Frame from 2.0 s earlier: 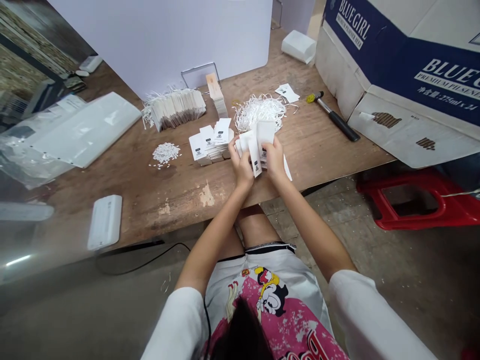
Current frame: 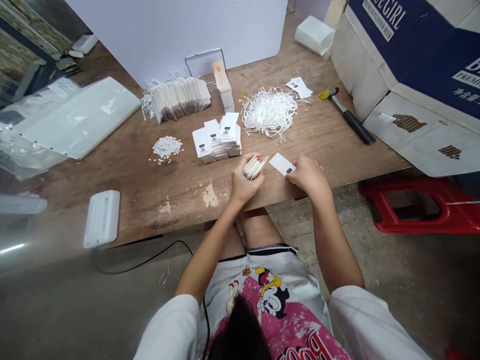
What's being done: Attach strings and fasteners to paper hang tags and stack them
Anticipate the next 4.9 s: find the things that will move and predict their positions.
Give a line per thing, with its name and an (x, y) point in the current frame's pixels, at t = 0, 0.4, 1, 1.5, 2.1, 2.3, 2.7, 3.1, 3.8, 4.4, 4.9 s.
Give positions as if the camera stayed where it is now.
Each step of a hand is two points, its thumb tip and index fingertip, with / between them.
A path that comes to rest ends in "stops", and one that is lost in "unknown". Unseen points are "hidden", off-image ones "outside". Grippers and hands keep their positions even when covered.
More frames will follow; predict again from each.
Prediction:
bunch of white paper tags: (253, 167) (238, 173) (238, 177) (238, 179) (235, 184) (237, 181) (236, 182) (236, 182) (234, 185) (236, 184) (238, 181)
single white paper tag: (283, 165) (259, 174) hidden hidden hidden hidden hidden hidden hidden hidden hidden
left hand: (261, 172)/(260, 157) (253, 176)/(241, 158) (255, 192)/(243, 161) (248, 197)/(235, 158) (244, 199)/(240, 168) (243, 194)/(246, 179) (242, 196)/(238, 162) (242, 196)/(241, 170) (237, 197)/(237, 174) (235, 194)/(239, 172) (232, 189)/(234, 170)
right hand: (291, 175)/(291, 167) (257, 182)/(254, 178) (245, 189)/(237, 167) (239, 192)/(234, 175) (238, 194)/(237, 168) (239, 197)/(245, 165) (241, 195)/(237, 171) (237, 195)/(234, 177) stops

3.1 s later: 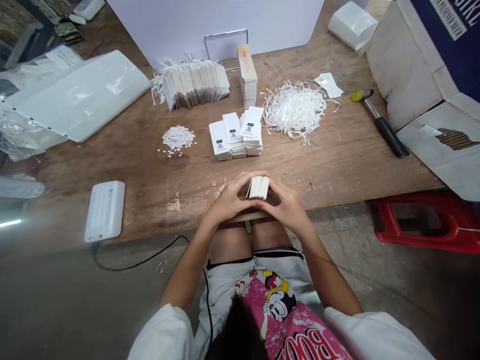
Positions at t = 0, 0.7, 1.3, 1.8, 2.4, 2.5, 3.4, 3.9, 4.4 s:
bunch of white paper tags: (259, 187) (257, 189) (260, 189) (262, 186) (273, 182) stops
thin bunch of white paper tags: hidden hidden hidden hidden (233, 170) (213, 142) (232, 127) (233, 131) (238, 134)
left hand: (266, 204)/(267, 174) (261, 205)/(262, 179) (260, 201)/(265, 177) (256, 196)/(260, 174) (226, 162)/(225, 148) (208, 132)/(211, 119) (227, 114)/(231, 106) (231, 112)/(238, 111) (233, 111)/(236, 95)
right hand: (257, 201)/(256, 181) (257, 201)/(255, 182) (258, 200)/(255, 183) (257, 198)/(257, 181) (261, 187)/(261, 174) (263, 187)/(262, 174) (263, 190)/(265, 172) stops

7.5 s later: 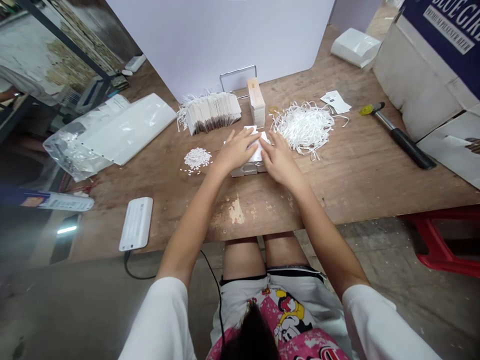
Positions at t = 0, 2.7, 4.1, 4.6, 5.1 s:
left hand: (255, 146)/(259, 134) (226, 163)/(220, 161) (229, 85)/(231, 95) (252, 99)/(250, 99) (252, 103)/(252, 99)
right hand: (261, 150)/(257, 139) (283, 139)/(288, 136) (246, 85)/(252, 96) (249, 95)/(253, 102) (243, 95)/(244, 106)

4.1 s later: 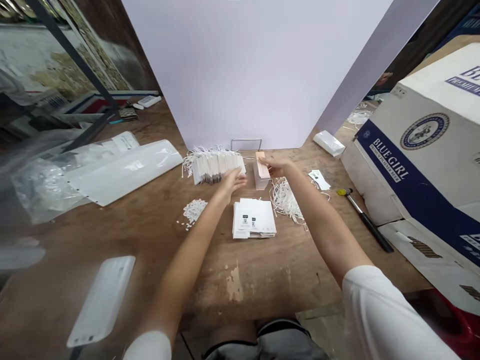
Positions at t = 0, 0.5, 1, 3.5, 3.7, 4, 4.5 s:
stack of orange paper tags: (261, 170) (262, 170) (260, 171) (204, 254) (212, 255) (211, 257) (214, 274)
orange paper tag: hidden hidden hidden (256, 180) (256, 180) (260, 180) (268, 191)
left hand: (248, 163)/(246, 168) (261, 171)/(258, 169) (261, 174)/(260, 170) (201, 262)/(196, 247) (211, 262)/(200, 245) (209, 263)/(201, 250) (213, 280)/(200, 261)
right hand: (257, 159)/(260, 166) (257, 164)/(259, 170) (254, 165)/(253, 172) (254, 179)/(258, 177) (254, 177)/(259, 176) (259, 181)/(262, 180) (265, 202)/(262, 197)

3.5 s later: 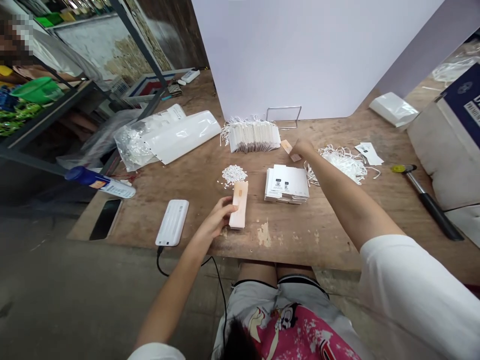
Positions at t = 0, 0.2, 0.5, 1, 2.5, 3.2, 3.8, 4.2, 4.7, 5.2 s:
stack of orange paper tags: (239, 204) (246, 207) (245, 208) (248, 219) (240, 218) (240, 219) (241, 218) (239, 219) (238, 220) (236, 224)
orange paper tag: (290, 150) (290, 151) (295, 149) (306, 151) (290, 208) stops
left hand: (238, 208)/(233, 199) (246, 210)/(236, 199) (245, 209)/(237, 201) (248, 222)/(237, 209) (238, 211)/(235, 201) (241, 212)/(237, 200) (241, 212)/(236, 199) (239, 211)/(234, 199) (233, 208)/(232, 197) (245, 209)/(243, 198)
right hand: (288, 148)/(292, 148) (289, 147)/(293, 147) (294, 150)/(297, 150) (302, 161)/(299, 157) (288, 216)/(288, 211) (287, 220)/(286, 214) (290, 220)/(289, 215) (291, 220)/(290, 216) (291, 220)/(289, 215) (288, 212)/(282, 211)

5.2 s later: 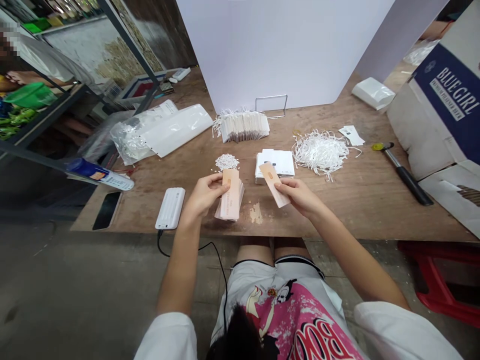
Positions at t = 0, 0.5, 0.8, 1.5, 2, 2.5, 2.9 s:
orange paper tag: (275, 184) (219, 149) (211, 136) (220, 124) (227, 136) (230, 142) (231, 144)
left hand: (233, 184)/(232, 176) (213, 144)/(220, 138) (205, 129)/(211, 118) (211, 112)/(213, 106) (215, 129)/(216, 125) (219, 140)/(222, 136) (220, 142)/(222, 138)
right hand: (271, 184)/(268, 186) (225, 155)/(223, 155) (219, 155)/(218, 122) (230, 144)/(230, 115) (241, 142)/(235, 125) (247, 147)/(238, 134) (246, 147)/(240, 139)

